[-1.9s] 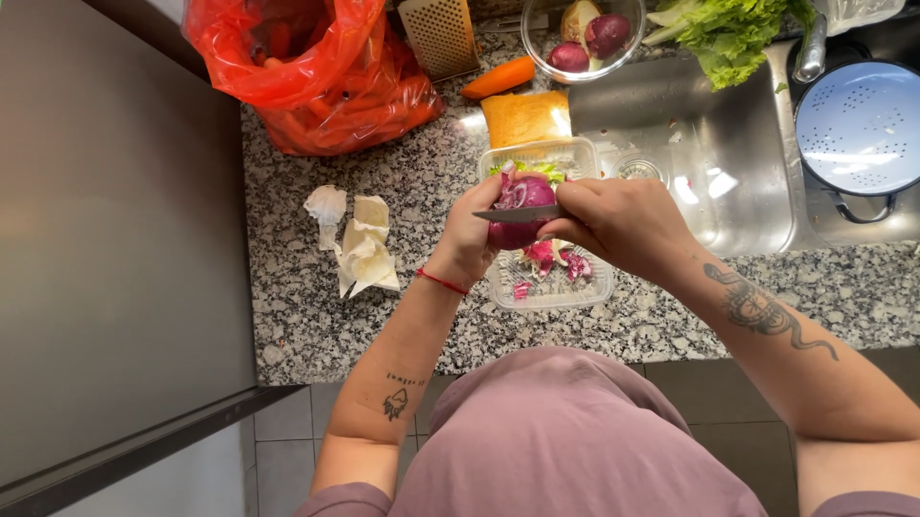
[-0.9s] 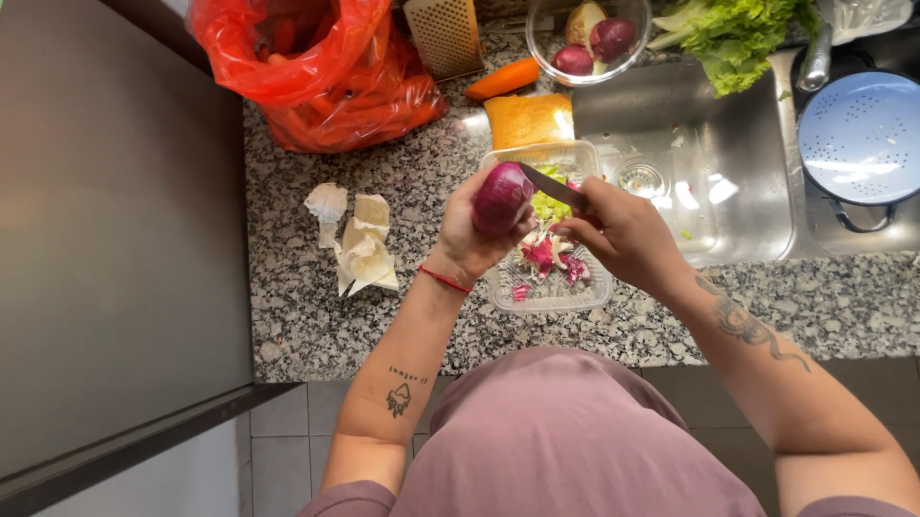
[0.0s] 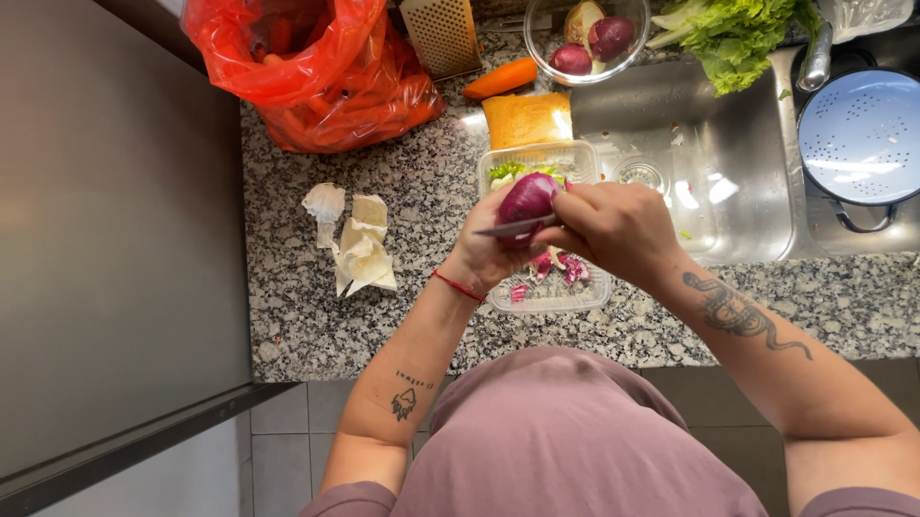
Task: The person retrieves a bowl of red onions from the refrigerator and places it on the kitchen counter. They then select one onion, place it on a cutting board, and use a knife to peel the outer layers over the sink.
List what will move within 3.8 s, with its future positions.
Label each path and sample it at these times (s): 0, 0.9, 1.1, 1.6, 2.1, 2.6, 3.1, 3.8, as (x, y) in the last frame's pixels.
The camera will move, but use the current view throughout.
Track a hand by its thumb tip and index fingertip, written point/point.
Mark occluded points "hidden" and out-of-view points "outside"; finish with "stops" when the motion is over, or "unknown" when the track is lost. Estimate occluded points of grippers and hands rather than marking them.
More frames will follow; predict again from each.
red onion: (528, 207) (532, 204) (530, 205) (518, 184) (530, 201) (536, 195) (536, 191) (484, 189)
paring knife: (546, 221) (559, 198) (556, 199) (549, 244) (560, 191) (560, 192) (554, 205) (579, 209)
left hand: (520, 176)/(550, 199) (509, 171)/(524, 185) (503, 166)/(520, 180) (484, 154)/(511, 164) (501, 165)/(527, 179) (508, 164)/(528, 181) (506, 163)/(529, 176) (452, 162)/(497, 164)
right hand: (534, 242)/(574, 226) (540, 225)/(577, 217) (545, 216)/(581, 216) (537, 250)/(573, 241) (536, 217)/(576, 212) (540, 214)/(582, 210) (543, 216)/(582, 220) (577, 223)/(580, 223)

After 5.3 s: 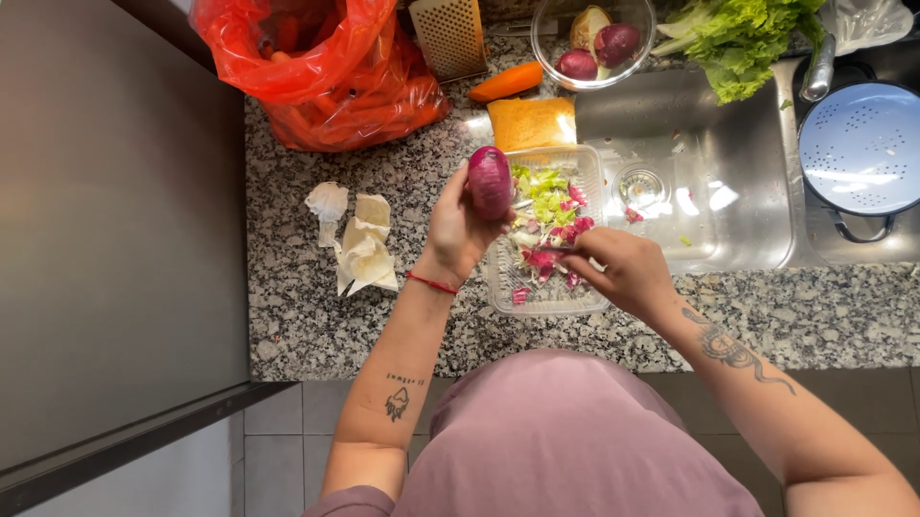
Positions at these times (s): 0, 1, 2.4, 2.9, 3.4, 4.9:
red onion: (489, 182) (534, 197) (530, 206) (502, 185) (526, 207) (537, 196)
paring knife: (568, 250) (569, 184) (562, 200) (556, 250) (559, 192) (568, 190)
left hand: (464, 164)/(498, 173) (511, 179)/(532, 158) (529, 165)/(540, 164) (484, 149)/(504, 158) (513, 161)/(532, 170) (517, 164)/(525, 167)
right hand: (562, 263)/(580, 259) (546, 218)/(579, 213) (544, 234)/(594, 213) (549, 254)/(583, 250) (538, 231)/(586, 208) (538, 224)/(582, 210)

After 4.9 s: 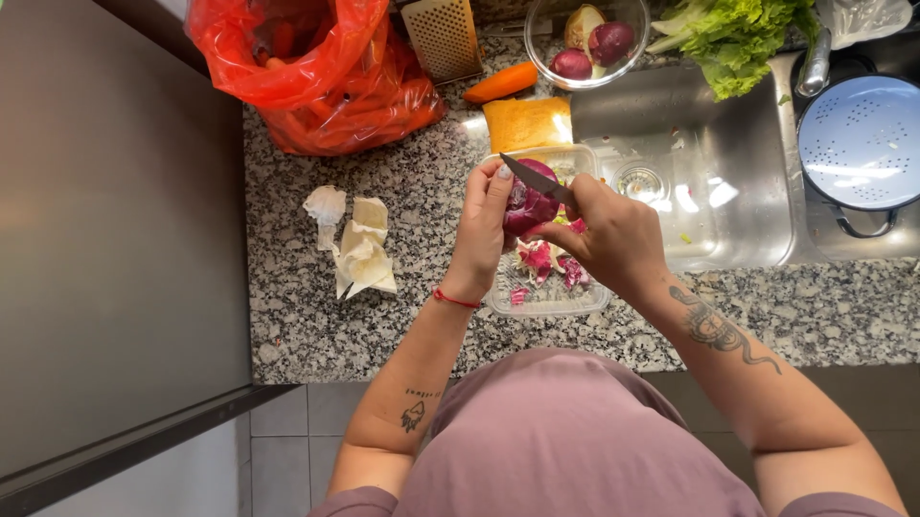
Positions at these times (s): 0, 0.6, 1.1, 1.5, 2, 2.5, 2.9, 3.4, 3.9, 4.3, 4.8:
red onion: (529, 200) (525, 196) (502, 181) (510, 190) (526, 192) (514, 183) (498, 191) (514, 209) (521, 210) (524, 207) (510, 192)
paring knife: (561, 192) (555, 199) (538, 254) (568, 191) (559, 193) (541, 236) (578, 199) (567, 196) (551, 214) (545, 216) (538, 258)
left hand: (507, 168)/(516, 170) (507, 171)/(515, 159) (470, 155)/(490, 161) (479, 164)/(504, 177) (493, 163)/(511, 168) (480, 158)/(507, 173) (464, 169)/(494, 169) (490, 177)/(531, 168) (496, 181)/(537, 171) (493, 182)/(535, 172) (475, 172)/(512, 163)
right hand: (531, 227)/(575, 212) (537, 223)/(580, 221) (534, 258)/(564, 257) (543, 227)/(576, 214) (538, 219)/(578, 214) (536, 242)/(570, 246) (564, 237)/(577, 212) (546, 222)/(575, 215) (527, 241)/(571, 233) (528, 226)/(566, 243) (522, 272)/(562, 271)

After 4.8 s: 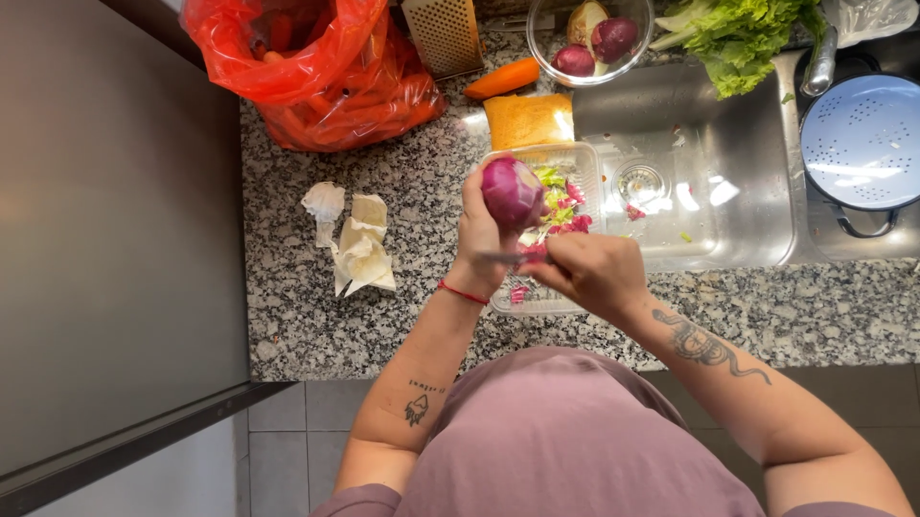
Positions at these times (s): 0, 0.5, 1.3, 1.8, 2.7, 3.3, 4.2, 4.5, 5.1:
red onion: (512, 192) (477, 185) (486, 193) (526, 198) (524, 196) (504, 191) (476, 197) (503, 204) (513, 204)
paring knife: (539, 258) (570, 212) (580, 188) (557, 199) (550, 206) (570, 196) (577, 204) (550, 213) (539, 210)
left hand: (477, 171)/(513, 162) (436, 161)/(476, 170) (446, 170)/(483, 175) (510, 221)/(505, 165) (524, 223)/(505, 167) (489, 206)/(497, 160) (444, 168)/(480, 154) (460, 173)/(506, 160) (479, 177)/(518, 163)
right hand: (523, 273)/(563, 273) (580, 239)/(579, 230) (566, 215)/(569, 190) (524, 231)/(574, 223) (537, 217)/(582, 228) (546, 222)/(585, 218) (561, 238)/(574, 197) (519, 227)/(556, 228) (528, 215)/(557, 237)

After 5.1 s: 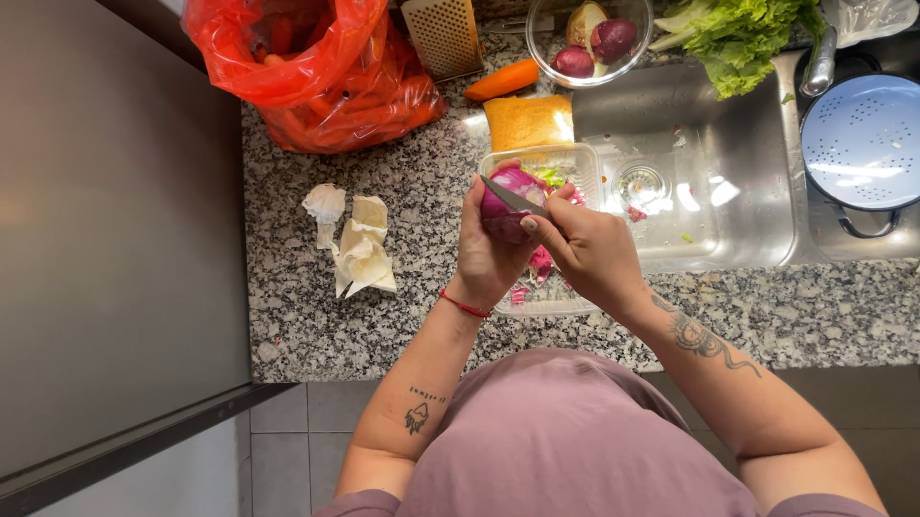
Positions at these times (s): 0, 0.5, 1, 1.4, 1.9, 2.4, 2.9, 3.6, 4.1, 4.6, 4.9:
red onion: (513, 205) (517, 202) (491, 190) (492, 193) (527, 195) (525, 208) (521, 228) (532, 240) (535, 240) (529, 237) (528, 241)
paring knife: (539, 211) (550, 214) (544, 284) (579, 200) (568, 183) (572, 186) (555, 214) (555, 208) (551, 211) (547, 214) (545, 222)
left hand: (478, 178)/(517, 164) (481, 180)/(509, 166) (449, 169)/(492, 166) (457, 167)/(488, 164) (480, 176)/(530, 191) (476, 176)/(542, 178) (489, 182)/(541, 187) (516, 193)/(543, 202) (525, 196)/(558, 204) (512, 195)/(547, 198) (513, 194)/(544, 198)
right hand: (528, 216)/(557, 237) (536, 222)/(575, 241) (529, 291)/(564, 285) (565, 219)/(587, 221) (542, 221)/(561, 181) (554, 217)/(561, 199) (538, 279)/(566, 226) (533, 285)/(576, 221) (534, 293)/(573, 224) (527, 286)/(572, 225) (525, 290)/(571, 231)

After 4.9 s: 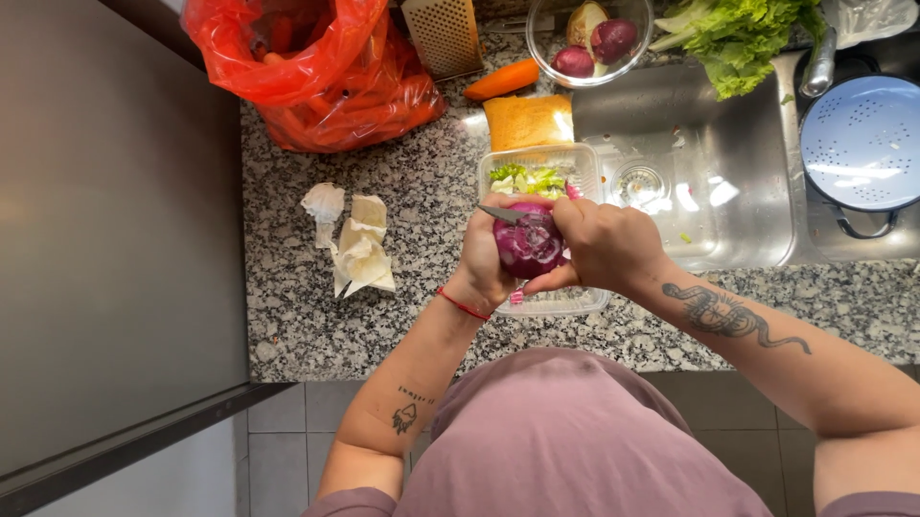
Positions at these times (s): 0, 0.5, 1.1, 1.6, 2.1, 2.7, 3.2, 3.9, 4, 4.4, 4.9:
red onion: (528, 240) (521, 231) (508, 218) (497, 206) (527, 202) (526, 192) (511, 196) (472, 197) (476, 197) (477, 190) (496, 212)
paring knife: (545, 221) (545, 225) (540, 233) (525, 225) (558, 210) (549, 204) (539, 213) (548, 231) (549, 232) (556, 230) (550, 201)
left hand: (513, 193)/(544, 197) (503, 191)/(535, 191) (487, 181)/(512, 176) (465, 186)/(492, 168) (538, 249)/(514, 153) (557, 235)/(501, 158) (540, 235)/(489, 169) (464, 200)/(467, 181) (443, 185)/(472, 192) (476, 197)/(466, 185) (456, 187)/(491, 161)
right hand: (525, 289)/(571, 231) (525, 284)/(567, 223) (518, 262)/(559, 245) (505, 236)/(533, 241) (529, 251)/(574, 224) (537, 216)/(559, 222) (537, 206)/(559, 255) (559, 193)/(552, 255) (560, 188)/(541, 252) (553, 199)/(554, 247) (543, 218)/(534, 223)

